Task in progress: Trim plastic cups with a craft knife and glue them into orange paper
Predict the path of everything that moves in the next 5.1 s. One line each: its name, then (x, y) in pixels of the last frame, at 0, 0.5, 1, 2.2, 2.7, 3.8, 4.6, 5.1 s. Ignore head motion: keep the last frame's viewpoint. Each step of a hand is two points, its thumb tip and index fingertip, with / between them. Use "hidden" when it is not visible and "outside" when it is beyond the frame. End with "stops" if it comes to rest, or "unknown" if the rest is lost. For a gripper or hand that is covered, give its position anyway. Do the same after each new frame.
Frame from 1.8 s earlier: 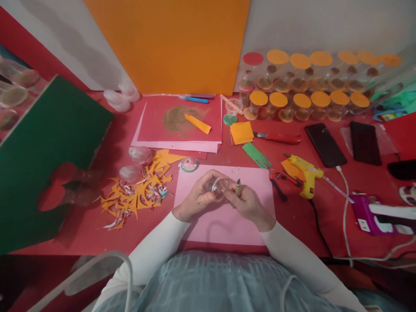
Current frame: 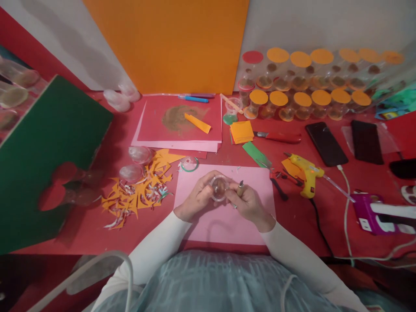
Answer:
slim craft knife: (240, 190) (243, 179) (236, 181) (245, 184) (240, 192) (238, 189) (239, 179) (237, 190)
left hand: (212, 187)/(228, 186) (215, 190)/(223, 179) (225, 200)/(224, 180) (214, 189)/(223, 184) (214, 185)/(226, 185) (217, 186)/(223, 187) (220, 186)/(223, 186) (225, 190)/(224, 188)
right hand: (222, 190)/(233, 207) (230, 178)/(236, 193) (222, 184)/(235, 196) (231, 184)/(233, 197) (222, 188)/(234, 206) (223, 187)/(240, 202) (226, 179)/(234, 193) (226, 187)/(239, 198)

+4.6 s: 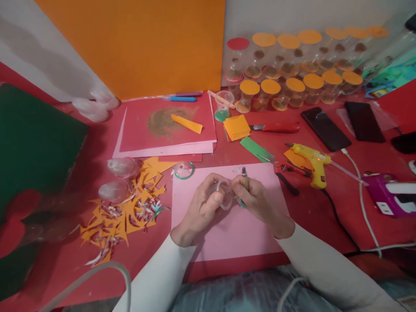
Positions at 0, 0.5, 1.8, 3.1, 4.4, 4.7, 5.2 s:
small clear plastic cup: (224, 193) (225, 193) (227, 195) (226, 190) (242, 203) stops
slim craft knife: (244, 179) (243, 193) (245, 194) (243, 189) (260, 167) (250, 178) (269, 164)
left hand: (224, 191)/(227, 190) (231, 196)/(228, 193) (230, 194)/(231, 194) (233, 194)/(230, 189) (240, 204)/(237, 184) (243, 195)/(233, 181) (224, 180)/(226, 179)
right hand: (229, 182)/(241, 197) (230, 191)/(247, 201) (236, 190)/(252, 201) (234, 186)/(247, 198) (247, 172)/(252, 182) (239, 183)/(248, 192) (255, 169)/(247, 173)

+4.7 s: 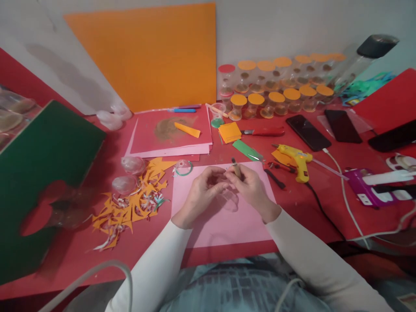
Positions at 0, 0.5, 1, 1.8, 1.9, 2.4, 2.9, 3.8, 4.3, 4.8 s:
slim craft knife: (237, 169) (252, 157) (244, 154) (241, 160) (238, 161) (233, 160) (233, 160) (232, 161) (229, 160) (232, 164)
left hand: (231, 182)/(224, 174) (218, 175)/(219, 174) (226, 167)/(230, 169) (228, 170)/(225, 169) (231, 172)/(226, 166) (233, 173)/(227, 165) (221, 176)/(215, 173) (223, 170)/(219, 167) (166, 198)/(167, 196) (208, 185)/(209, 186)
right hand: (228, 174)/(236, 182) (241, 161)/(236, 167) (244, 157)/(235, 157) (238, 160)/(233, 163) (237, 160)/(232, 164) (232, 163)/(230, 165) (233, 161)/(229, 166) (231, 163)/(228, 166) stops

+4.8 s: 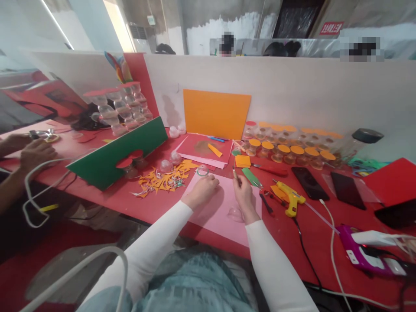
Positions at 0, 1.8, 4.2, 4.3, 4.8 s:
small clear plastic cup: (235, 213) (226, 184) stops
left hand: (215, 187)/(215, 189) (226, 186)/(229, 177) (229, 184)/(229, 176) stops

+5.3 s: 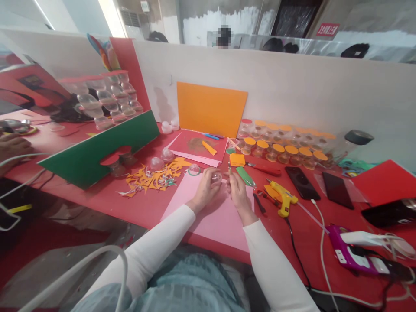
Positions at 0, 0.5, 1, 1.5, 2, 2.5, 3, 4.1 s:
small clear plastic cup: (217, 179) (208, 173) (208, 174) (209, 176) (210, 176) (209, 176) (211, 176) (217, 179)
slim craft knife: (227, 178) (222, 182) (221, 184) (222, 185) (223, 185) stops
left hand: (219, 181)/(219, 173) (211, 174)/(208, 166) (209, 177)/(207, 166) (210, 177)/(209, 168) (212, 177)/(211, 169) (214, 179)/(211, 171) (215, 180)/(213, 172) (215, 185)/(217, 175)

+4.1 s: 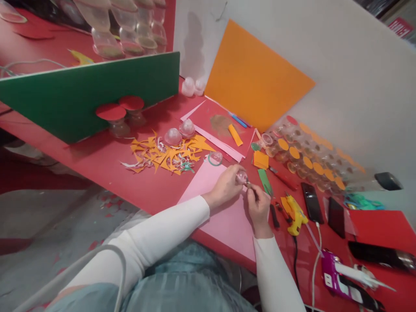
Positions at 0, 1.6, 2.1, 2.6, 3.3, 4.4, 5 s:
small clear plastic cup: (242, 178) (239, 180) (237, 178) (236, 178) (237, 180) (239, 181) (246, 189)
slim craft knife: (252, 190) hidden (249, 191) (248, 193) (248, 192) (245, 175) (241, 172)
left hand: (237, 184)/(244, 174) (237, 185)/(243, 175) (235, 185)/(241, 174) (234, 183)/(241, 172) (237, 183)/(241, 174) (240, 186)/(243, 174) (249, 196)/(250, 183)

